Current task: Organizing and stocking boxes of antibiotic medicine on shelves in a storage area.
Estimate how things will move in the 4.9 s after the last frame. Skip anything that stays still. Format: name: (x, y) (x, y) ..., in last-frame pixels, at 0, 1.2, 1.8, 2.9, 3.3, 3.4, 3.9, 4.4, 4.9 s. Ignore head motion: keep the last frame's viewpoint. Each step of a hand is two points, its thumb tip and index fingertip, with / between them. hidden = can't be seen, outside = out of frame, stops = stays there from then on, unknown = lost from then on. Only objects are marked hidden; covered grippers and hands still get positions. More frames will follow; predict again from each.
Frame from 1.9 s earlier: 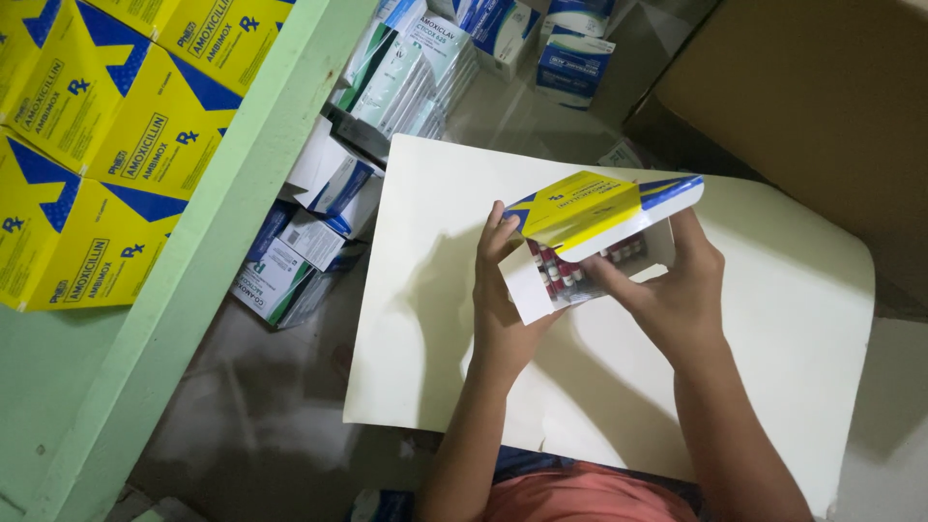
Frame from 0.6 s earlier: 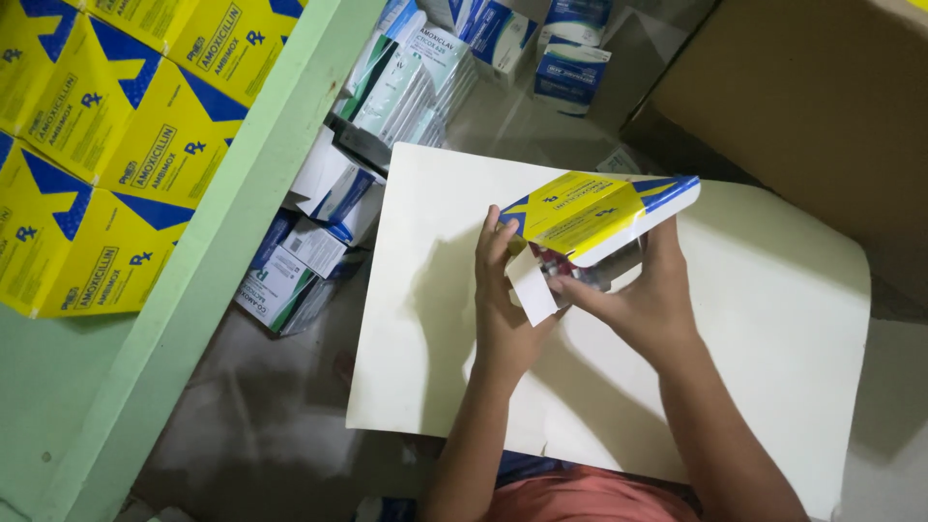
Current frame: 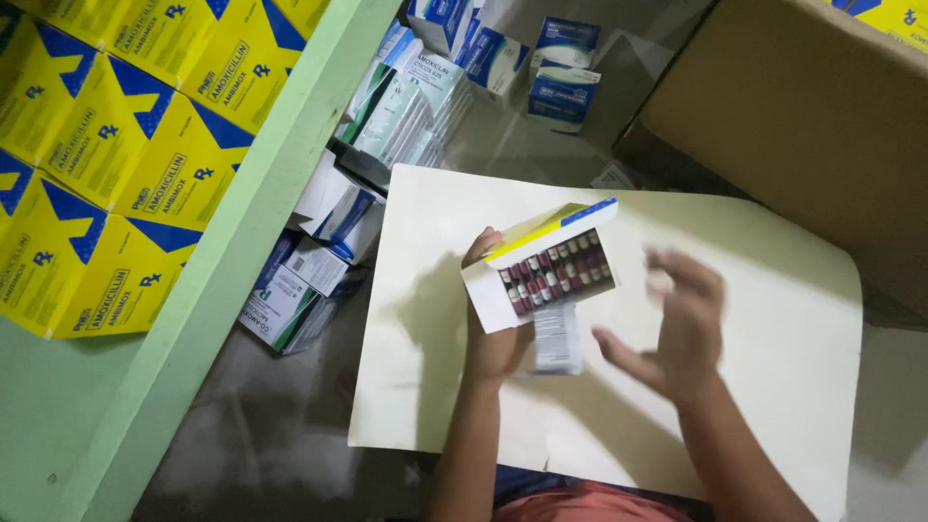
yellow and blue amoxicillin box: (548, 265) (575, 246) (577, 248) (570, 244) (571, 243) (571, 246) (592, 258) (600, 259) (585, 269)
folded white paper leaflet: (555, 341) (564, 290) (572, 280) (560, 243) (553, 244) (555, 243) (578, 273) (579, 273) (577, 290)
left hand: (514, 286)/(497, 234) (576, 296)/(521, 235) (588, 295)/(530, 235) (581, 291)/(517, 225) (587, 290)/(522, 228) (592, 294)/(525, 230) (586, 324)/(548, 234) (539, 279)/(542, 225) (545, 288)/(539, 235)
right hand: (599, 334)/(643, 284) (573, 285)/(578, 264) (581, 276)/(592, 260) (567, 278)/(571, 237) (579, 278)/(576, 253) (583, 278)/(582, 252) (655, 255)/(646, 199) (652, 252)/(659, 202) (624, 260)/(630, 228)

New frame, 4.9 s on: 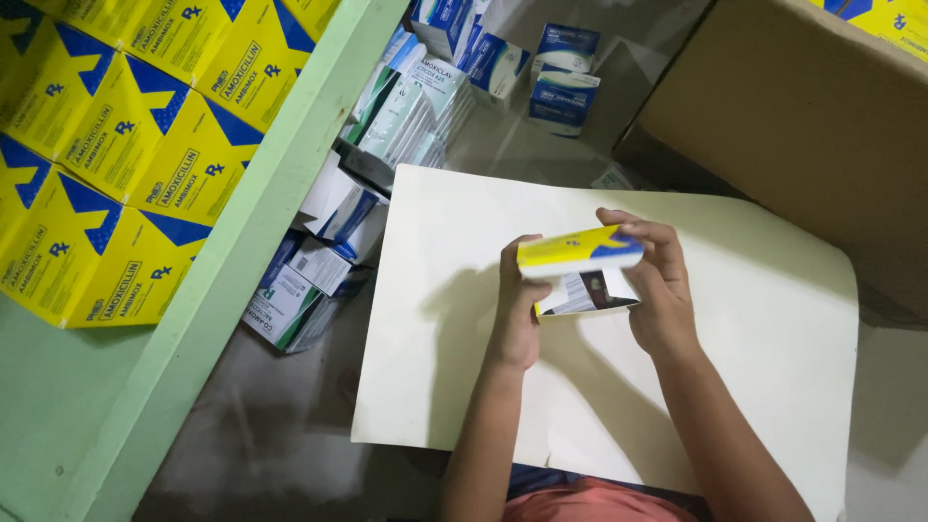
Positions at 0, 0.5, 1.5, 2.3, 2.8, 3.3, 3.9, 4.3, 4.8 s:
yellow and blue amoxicillin box: (583, 271) (582, 264) (534, 265) (68, 503) (47, 505) outside (39, 270) (24, 236) (23, 220)
left hand: (543, 289)/(537, 238) (513, 275)/(525, 223) (510, 303)/(485, 239) outside outside (25, 417)/outside (61, 313)/(50, 315) (53, 277)/(43, 275) (51, 258)/outside
right hand: (621, 261)/(626, 230) (624, 270)/(628, 249) (580, 265)/(578, 218) (147, 456)/(108, 404) (125, 466)/(72, 411) (81, 369)/(42, 321) (106, 293)/(94, 222) (88, 265)/(90, 194) (83, 261)/(94, 195)

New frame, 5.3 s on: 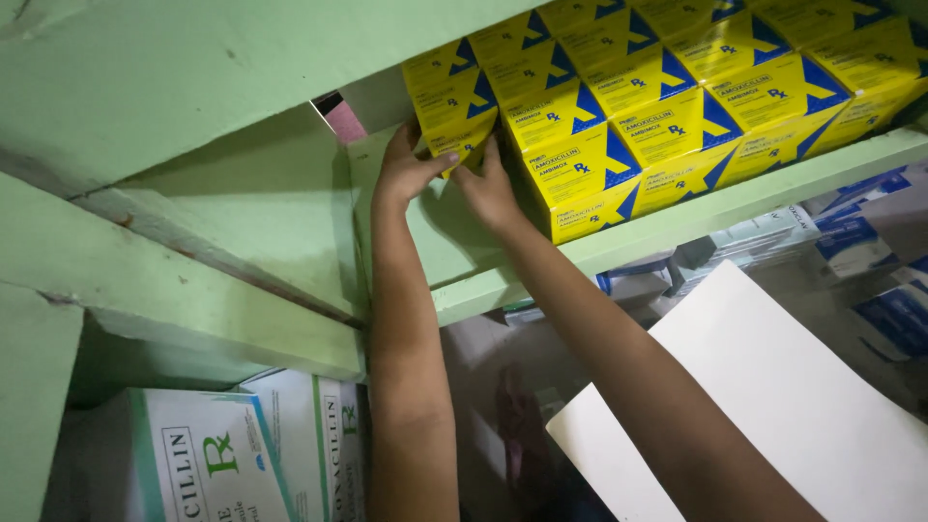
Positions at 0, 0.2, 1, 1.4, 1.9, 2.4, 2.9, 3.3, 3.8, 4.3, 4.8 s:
yellow and blue amoxicillin box: (457, 116) (458, 114) (555, 172) (555, 172) (555, 172) (555, 172) (555, 172) (555, 172) (555, 172) (555, 172) hidden
left hand: (453, 154)/(423, 116) (456, 155)/(418, 109) (429, 155)/(368, 153) (896, 446)/(892, 382) outside outside outside outside outside outside outside/(909, 513)
right hand: (453, 166)/(485, 127) (453, 165)/(488, 130) (503, 338)/(516, 249) outside outside outside outside outside outside outside outside

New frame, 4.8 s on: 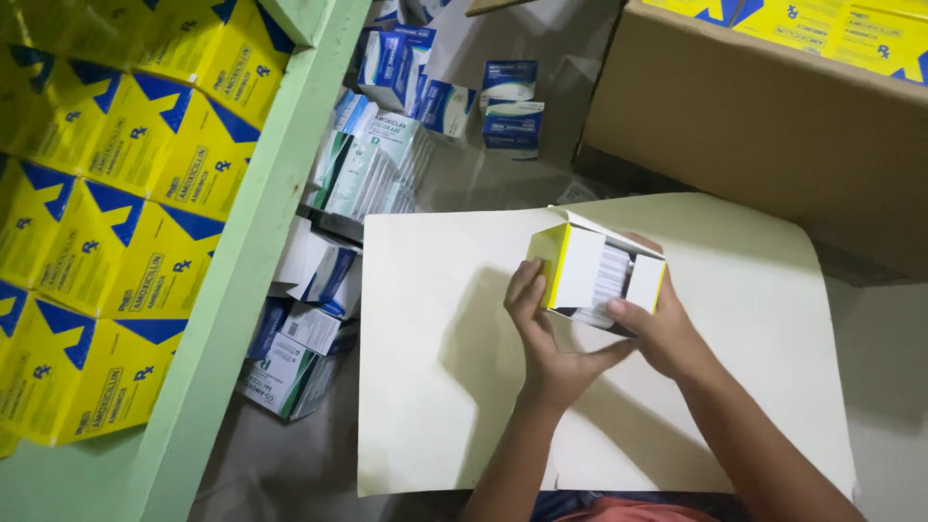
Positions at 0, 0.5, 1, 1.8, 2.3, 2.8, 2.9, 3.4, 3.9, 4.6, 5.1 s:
yellow and blue amoxicillin box: (599, 273) (602, 272) (593, 267) (598, 263) (614, 255) (611, 278) (604, 287) (591, 292) (585, 289) (575, 288) (568, 289)
folded white paper leaflet: (610, 278) (589, 279) (588, 277) (581, 276) (634, 329) (632, 409) (646, 424) (633, 422) (635, 420) (633, 415) (633, 412)
left hand: (634, 345)/(532, 279) (556, 310)/(535, 270) (510, 298)/(517, 278) (600, 291)/(560, 271) (615, 373)/(599, 332) (609, 337)/(529, 283) (613, 350)/(549, 257) (600, 358)/(545, 257) (599, 354)/(546, 252) (590, 352)/(507, 259) (587, 350)/(496, 265)
right hand: (612, 296)/(615, 241) (679, 303)/(648, 215) (648, 295)/(665, 219) (628, 299)/(649, 250) (656, 287)/(677, 234) (654, 297)/(673, 240) (653, 301)/(668, 247) (644, 309)/(654, 253) (635, 313)/(647, 240) (605, 322)/(633, 237) (590, 323)/(623, 233)

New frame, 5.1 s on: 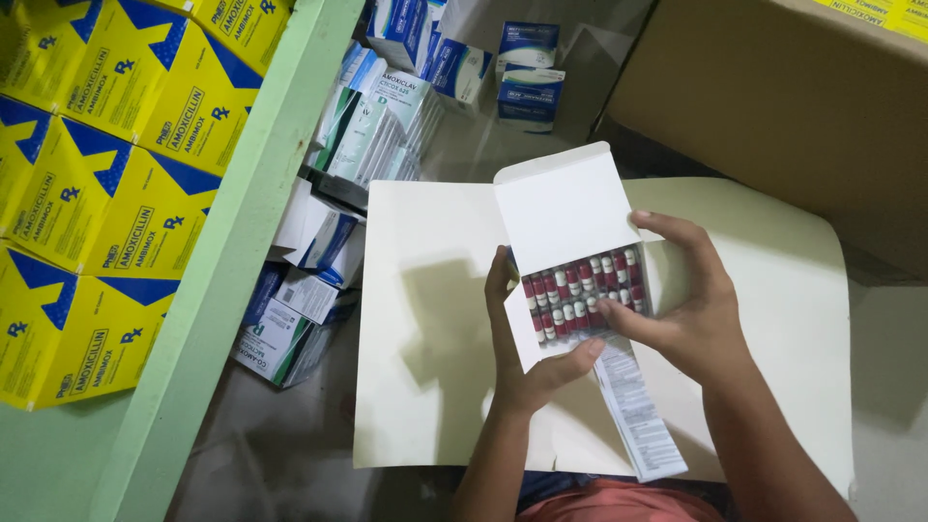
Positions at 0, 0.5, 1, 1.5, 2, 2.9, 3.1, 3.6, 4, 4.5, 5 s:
yellow and blue amoxicillin box: (579, 278) (575, 273) (573, 273) (574, 271) (576, 271) (560, 274) (558, 274) (571, 274) (567, 269) (577, 280) (586, 283)
folded white paper leaflet: (637, 407) (641, 395) (641, 395) (647, 397) (649, 396) (593, 273) (593, 274) (604, 278) (578, 281) (578, 289) (590, 311)
left hand: (593, 342)/(501, 250) (595, 338)/(496, 252) (605, 333)/(495, 255) (605, 335)/(488, 256) (607, 329)/(503, 257) (563, 329)/(488, 260) (563, 328)/(486, 259) (576, 330)/(496, 260) (561, 325)/(501, 256) (536, 311)/(518, 252) (549, 306)/(522, 245)
right hand: (597, 314)/(639, 223) (590, 301)/(632, 220) (579, 305)/(615, 221) (569, 312)/(610, 219) (556, 325)/(612, 211) (609, 329)/(591, 280) (611, 324)/(593, 277) (611, 298)/(603, 252) (629, 289)/(639, 217) (623, 282)/(623, 223) (620, 287)/(632, 249)

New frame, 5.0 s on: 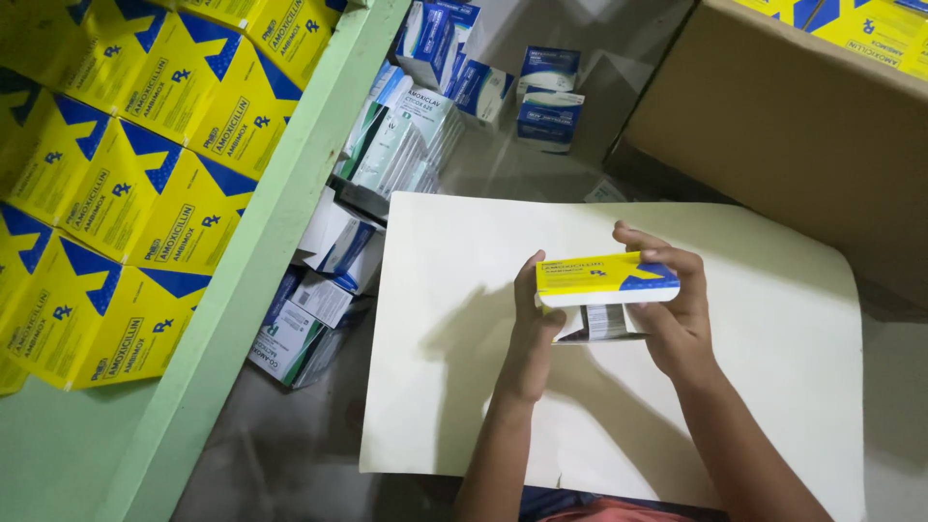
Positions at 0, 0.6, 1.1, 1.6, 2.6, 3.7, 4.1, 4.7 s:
yellow and blue amoxicillin box: (600, 293) (597, 279) (593, 276) (588, 274) (523, 280) outside outside (27, 382)
left hand: (563, 313)/(538, 255) (532, 312)/(526, 252) (557, 309)/(533, 250) (548, 306)/(532, 253) (491, 330)/(478, 271) outside outside/(20, 483) (35, 422)/(69, 403)
right hand: (634, 298)/(646, 260) (643, 306)/(648, 273) (629, 303)/(642, 296) (620, 305)/(637, 302) (590, 312)/(581, 250) (131, 480)/(62, 449) (95, 467)/(23, 401) (117, 412)/(90, 319)

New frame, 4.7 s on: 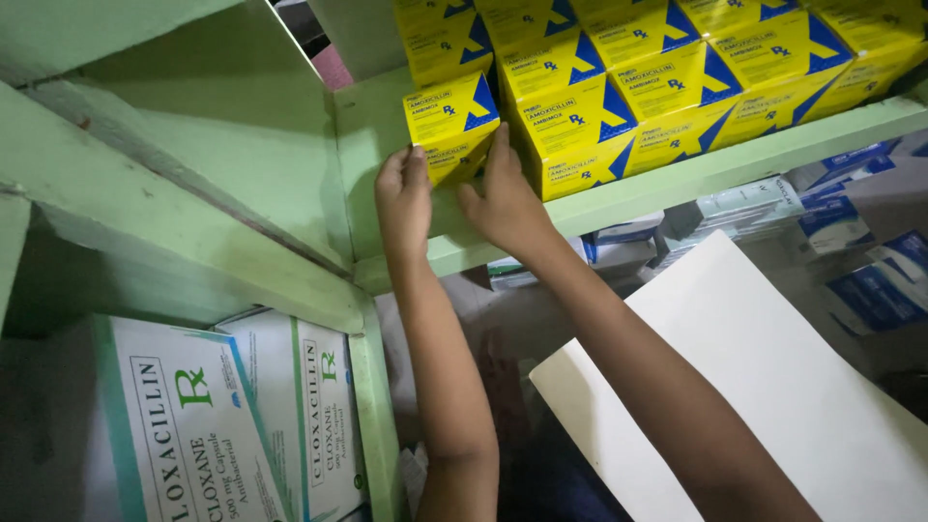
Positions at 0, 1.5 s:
yellow and blue amoxicillin box: (452, 126) (481, 115)
left hand: (416, 150)/(427, 156) (423, 136)/(399, 130)
right hand: (462, 190)/(510, 123) (470, 225)/(503, 153)

